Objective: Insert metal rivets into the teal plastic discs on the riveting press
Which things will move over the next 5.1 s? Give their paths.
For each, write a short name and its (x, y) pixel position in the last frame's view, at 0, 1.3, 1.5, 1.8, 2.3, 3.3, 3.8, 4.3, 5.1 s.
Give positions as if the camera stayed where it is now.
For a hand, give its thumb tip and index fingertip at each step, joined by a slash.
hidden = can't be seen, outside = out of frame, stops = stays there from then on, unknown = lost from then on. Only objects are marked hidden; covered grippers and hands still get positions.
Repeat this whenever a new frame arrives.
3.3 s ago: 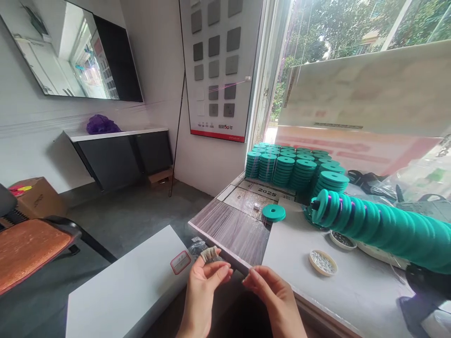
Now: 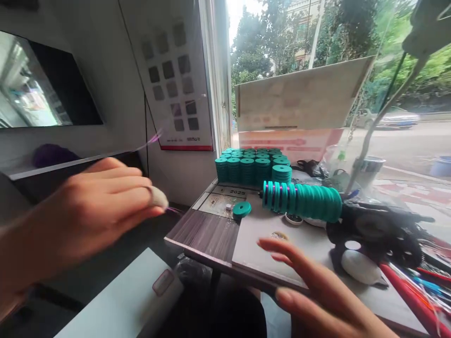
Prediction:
thin purple thread strands: hidden hidden hidden (356, 296) (328, 298) (326, 295) stops
right hand: (260, 279)/(249, 228) (396, 322)/outside outside (373, 302)/(355, 282) (345, 304)/(334, 303) (315, 307)/(313, 316) (336, 288)/(328, 288) (327, 282)/(329, 293) (325, 296)/(328, 312)

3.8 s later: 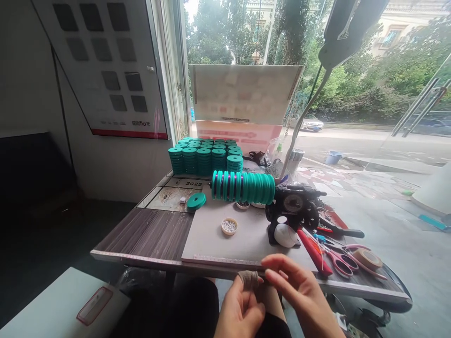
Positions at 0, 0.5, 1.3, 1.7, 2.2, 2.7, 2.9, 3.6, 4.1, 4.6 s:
row of teal discs on spindle: (243, 187) (243, 187) (243, 187) (243, 187) (243, 187) (237, 187) stops
thin purple thread strands: (261, 274) (260, 274) (260, 276) (260, 276) (255, 253) (250, 227) (248, 221) (241, 202) (241, 194) (242, 196)
left hand: (271, 301)/(264, 284) (266, 296)/(263, 287) (253, 264)/(258, 287) (255, 281)/(256, 286) (267, 284)/(255, 283) (259, 227)/(253, 235) (254, 221)/(248, 230) (246, 200)/(242, 210) (242, 192)/(241, 197) (242, 197)/(243, 200)
right hand: (268, 268)/(263, 268) (262, 265)/(263, 273) (260, 278)/(262, 291) (263, 281)/(274, 301) (270, 286)/(272, 295) (256, 185)/(253, 174) (263, 216)/(257, 197) (261, 203)/(257, 190) (247, 181)/(240, 182) (246, 186)/(241, 185)

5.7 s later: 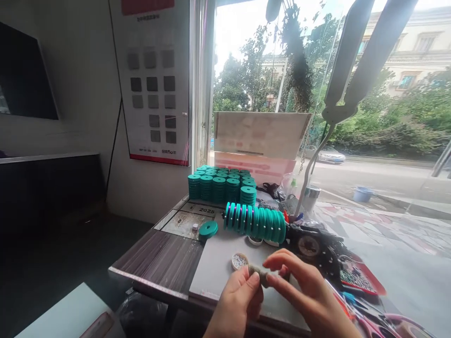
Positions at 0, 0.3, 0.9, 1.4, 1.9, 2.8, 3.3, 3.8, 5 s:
thin purple thread strands: (264, 274) (266, 277) (268, 282) (268, 265) (264, 225) (259, 231) (264, 255) (271, 287) (272, 226)
left hand: (264, 271)/(269, 283) (271, 277)/(280, 290) (272, 289)/(266, 287) (272, 263)/(267, 268) (263, 227)/(263, 229) (251, 231)/(260, 238) (267, 279)/(280, 295) (274, 293)/(271, 291) (271, 227)/(272, 230)
right hand: (269, 273)/(265, 271) (258, 277)/(258, 283) (284, 282)/(284, 296) (274, 262)/(275, 266) (265, 216)/(267, 223) (265, 222)/(267, 221) (258, 279)/(259, 284) (269, 283)/(278, 297) (275, 218)/(275, 224)

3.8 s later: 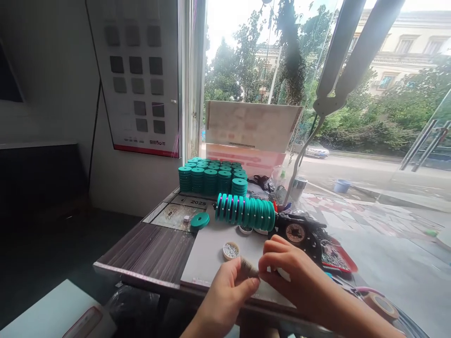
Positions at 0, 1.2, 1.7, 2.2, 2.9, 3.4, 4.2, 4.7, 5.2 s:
thin purple thread strands: (259, 274) (261, 217) (261, 216) (261, 218) (258, 219) (262, 265) (261, 271) (253, 258) (258, 264)
left hand: (261, 279)/(259, 278) (260, 218)/(261, 221) (261, 219)/(262, 222) (260, 221)/(261, 223) (258, 221)/(260, 224) (260, 265)/(266, 277) (267, 273)/(257, 281) (256, 257)/(257, 265) (264, 266)/(260, 268)
right hand: (257, 270)/(265, 283) (264, 209)/(264, 214) (264, 210)/(262, 213) (265, 213)/(262, 217) (260, 216)/(262, 214) (265, 267)/(263, 269) (265, 267)/(277, 283) (254, 261)/(252, 263) (257, 260)/(261, 273)

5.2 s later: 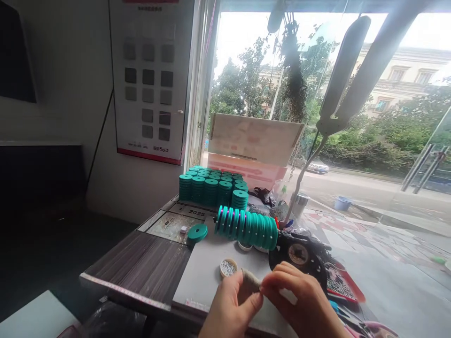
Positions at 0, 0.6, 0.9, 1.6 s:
thin purple thread strands: (261, 287) (266, 281) (267, 238) (266, 239)
left hand: (267, 290)/(262, 292) (269, 278)/(262, 286) (274, 240)/(272, 246) (270, 242)/(271, 244)
right hand: (260, 283)/(263, 298) (277, 277)/(275, 285) (268, 221)/(269, 230) (268, 238)/(268, 232)

